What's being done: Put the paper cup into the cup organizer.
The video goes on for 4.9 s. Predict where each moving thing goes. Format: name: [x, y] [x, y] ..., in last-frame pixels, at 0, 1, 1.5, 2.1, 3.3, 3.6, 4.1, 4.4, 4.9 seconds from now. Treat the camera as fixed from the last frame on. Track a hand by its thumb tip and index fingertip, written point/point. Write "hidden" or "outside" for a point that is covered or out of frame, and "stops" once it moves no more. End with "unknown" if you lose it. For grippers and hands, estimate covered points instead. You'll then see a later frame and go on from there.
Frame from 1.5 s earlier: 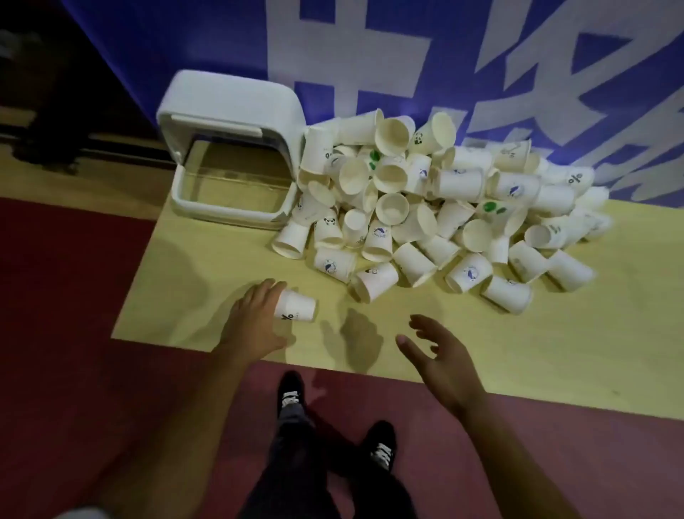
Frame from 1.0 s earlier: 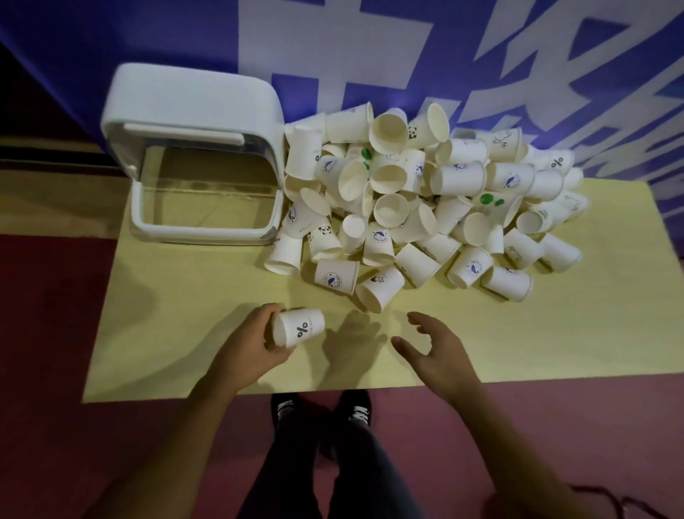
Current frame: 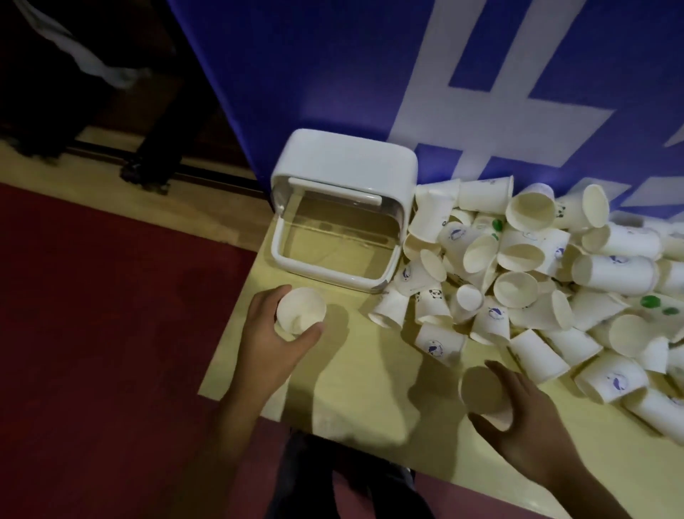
paper cup with percent sign: [301, 311] [301, 242] [289, 236] hidden hidden hidden hidden hidden hidden
paper cup with blue logo: [484, 392] [328, 240] [311, 232] [301, 237] [301, 243] stops
paper cup with blue logo: [440, 345] [440, 345] [440, 345] [440, 345] [440, 345] [447, 346] [445, 345] [400, 310] [367, 299]
left hand: [320, 326]/[292, 289] [312, 255]/[303, 221] [277, 228]/[280, 212] [284, 230]/[297, 223] [375, 285]/[384, 268] [443, 359]/[468, 323] [448, 366]/[458, 318] [419, 321]/[399, 283] [371, 291]/[362, 270]
right hand: [468, 423]/[485, 368] [304, 250]/[338, 227] [293, 246]/[320, 220] [284, 248]/[309, 222] [379, 311]/[400, 296] [486, 380]/[497, 367] [510, 345]/[530, 331] [448, 271]/[502, 231] [465, 267]/[507, 240]

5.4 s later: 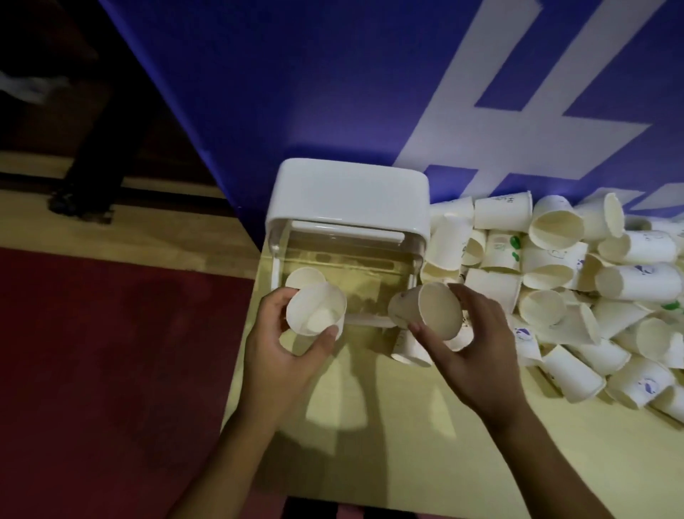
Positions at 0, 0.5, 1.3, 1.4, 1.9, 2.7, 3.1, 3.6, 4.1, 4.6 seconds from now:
paper cup with blue logo: [316, 310] [299, 279] [308, 287] [307, 286] [287, 281] hidden hidden hidden hidden hidden
paper cup with blue logo: [427, 309] [371, 308] [362, 306] [360, 306] [318, 279] [307, 284] stops
left hand: [334, 328]/[302, 291] [310, 297]/[284, 259] [318, 304]/[298, 269] [318, 303]/[296, 267] [272, 266]/[283, 250] [285, 283]/[295, 266] [282, 283]/[291, 265] [306, 292]/[307, 270] [471, 327]/[440, 278] [474, 326]/[442, 285]
right hand: [417, 324]/[446, 291] [353, 321]/[386, 288] [342, 319]/[376, 286] [341, 319]/[374, 285] [292, 295]/[327, 257] [287, 302]/[316, 257] [285, 302]/[316, 255] [327, 311]/[349, 285] [503, 372]/[512, 362] [565, 319]/[590, 303]

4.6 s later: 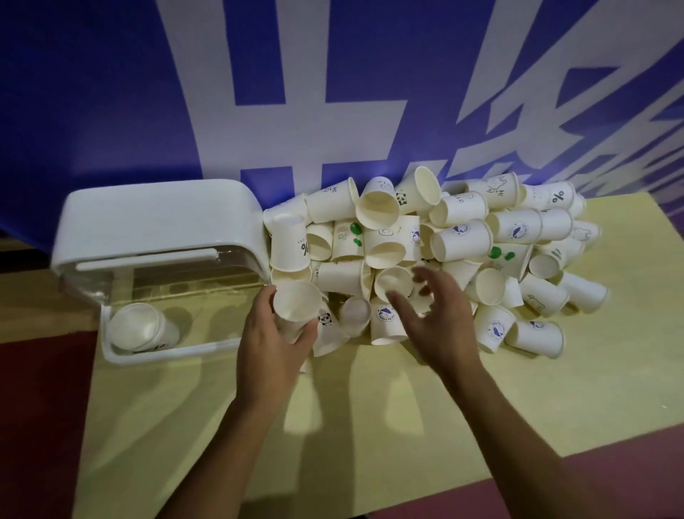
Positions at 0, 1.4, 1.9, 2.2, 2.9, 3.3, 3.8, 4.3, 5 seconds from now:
paper cup with blue logo: [296, 307] [95, 361] [81, 322] [118, 322] [118, 327] hidden hidden hidden hidden
white printed paper cup: [377, 203] [212, 318] [155, 346] [154, 349] [128, 339] [67, 321] [102, 322] [107, 324] [115, 328]
left hand: [317, 322]/[278, 290] [118, 383]/[77, 344] [104, 338]/[64, 303] [140, 337]/[102, 302] [120, 336]/[92, 306] [39, 325]/[72, 303] [94, 325]/[110, 307] [102, 330]/[109, 307] [311, 278]/[321, 233]
right hand: [390, 294]/[410, 273] [193, 348]/[245, 282] [137, 374]/[194, 306] [138, 377]/[193, 310] [115, 369]/[173, 301] [55, 354]/[108, 285] [90, 352]/[134, 290] [101, 353]/[142, 288] [318, 360]/[334, 339]

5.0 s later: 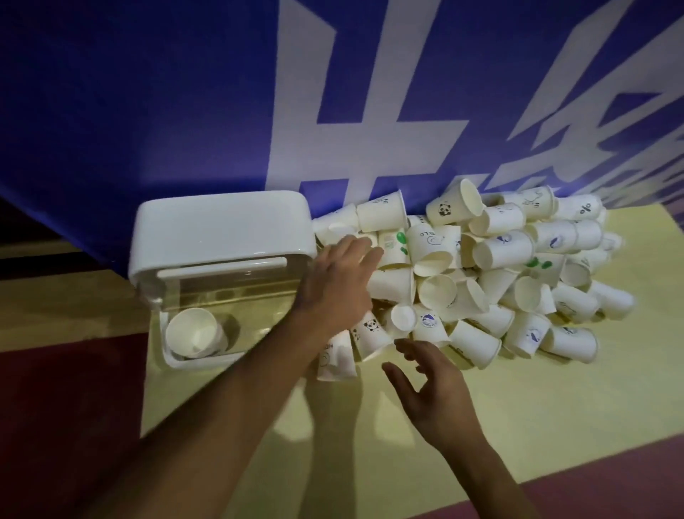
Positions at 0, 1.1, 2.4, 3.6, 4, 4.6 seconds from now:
paper cup with percent sign: hidden [373, 234] [167, 353] [66, 384] [121, 354] [176, 326]
paper cup with HELLO print: [433, 249] [433, 243] [282, 330] [183, 331] [161, 330] hidden
left hand: [373, 285]/[383, 243] [380, 253]/[365, 211] [201, 381]/[152, 324] [94, 410]/[53, 357] [153, 379]/[104, 329] [197, 353]/[162, 301]
right hand: [385, 364]/[395, 344] [412, 253]/[449, 258] [261, 362]/[287, 297] [164, 357]/[193, 305] [159, 354]/[187, 304] [165, 352]/[187, 297]

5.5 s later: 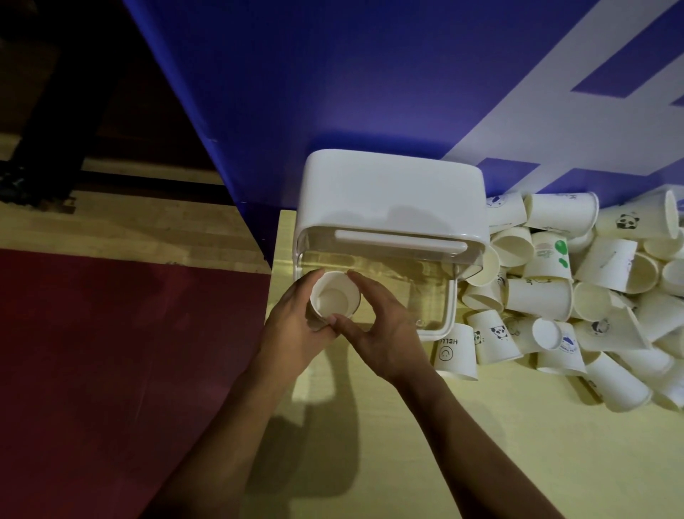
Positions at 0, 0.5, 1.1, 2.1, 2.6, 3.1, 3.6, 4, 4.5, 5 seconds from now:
paper cup with rabbit drawing: [562, 212] [562, 212] [586, 218] [546, 231] [578, 227] [571, 251] [440, 302] [314, 297] [325, 291] [336, 298]
paper cup with panda print: [638, 217] [638, 217] [638, 217] [638, 217] [639, 216] [663, 251] [505, 291] [416, 291] [406, 289] [411, 296]
left hand: [341, 322]/[326, 271] [357, 335]/[345, 289] [613, 253]/[612, 196] [552, 241]/[558, 208] [604, 234]/[579, 189] [601, 266]/[563, 213] [462, 314]/[423, 265] [338, 330]/[301, 261] [346, 318]/[313, 257] [349, 323]/[330, 269]
right hand: [331, 317]/[350, 273] [411, 329]/[426, 285] [645, 350]/[646, 315] outside [641, 224]/[669, 203] [653, 269]/outside [500, 322]/[519, 257] [401, 320]/[429, 259] [390, 320]/[418, 257] [396, 325]/[421, 273]

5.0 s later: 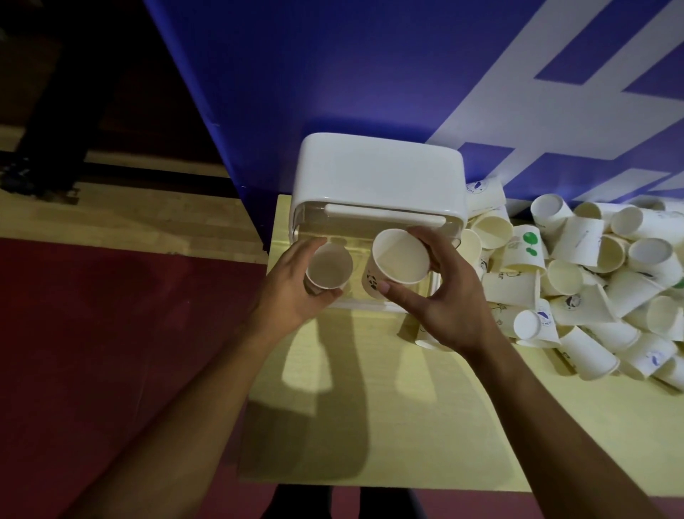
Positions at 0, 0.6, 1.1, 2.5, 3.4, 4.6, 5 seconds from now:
paper cup with panda print: [397, 260] [368, 253] [334, 261] [329, 266] stops
white paper cup: [512, 289] [512, 289] [512, 289] [512, 289] [535, 287] [423, 290] [299, 290]
white paper cup with small print: [582, 306] [582, 306] [582, 306] [582, 306] [582, 306] [516, 289] [391, 271]
left hand: [341, 292]/[323, 240] [316, 263]/[307, 233] [308, 259]/[319, 241] [503, 314]/[502, 275] [545, 313]/[533, 266] [450, 316]/[413, 259] [323, 316]/[288, 258]
right hand: [381, 283]/[405, 237] [349, 281]/[381, 232] [313, 288]/[343, 239] [489, 329]/[510, 300] [625, 326]/[648, 314] [516, 309]/[544, 267] [376, 296]/[405, 248]

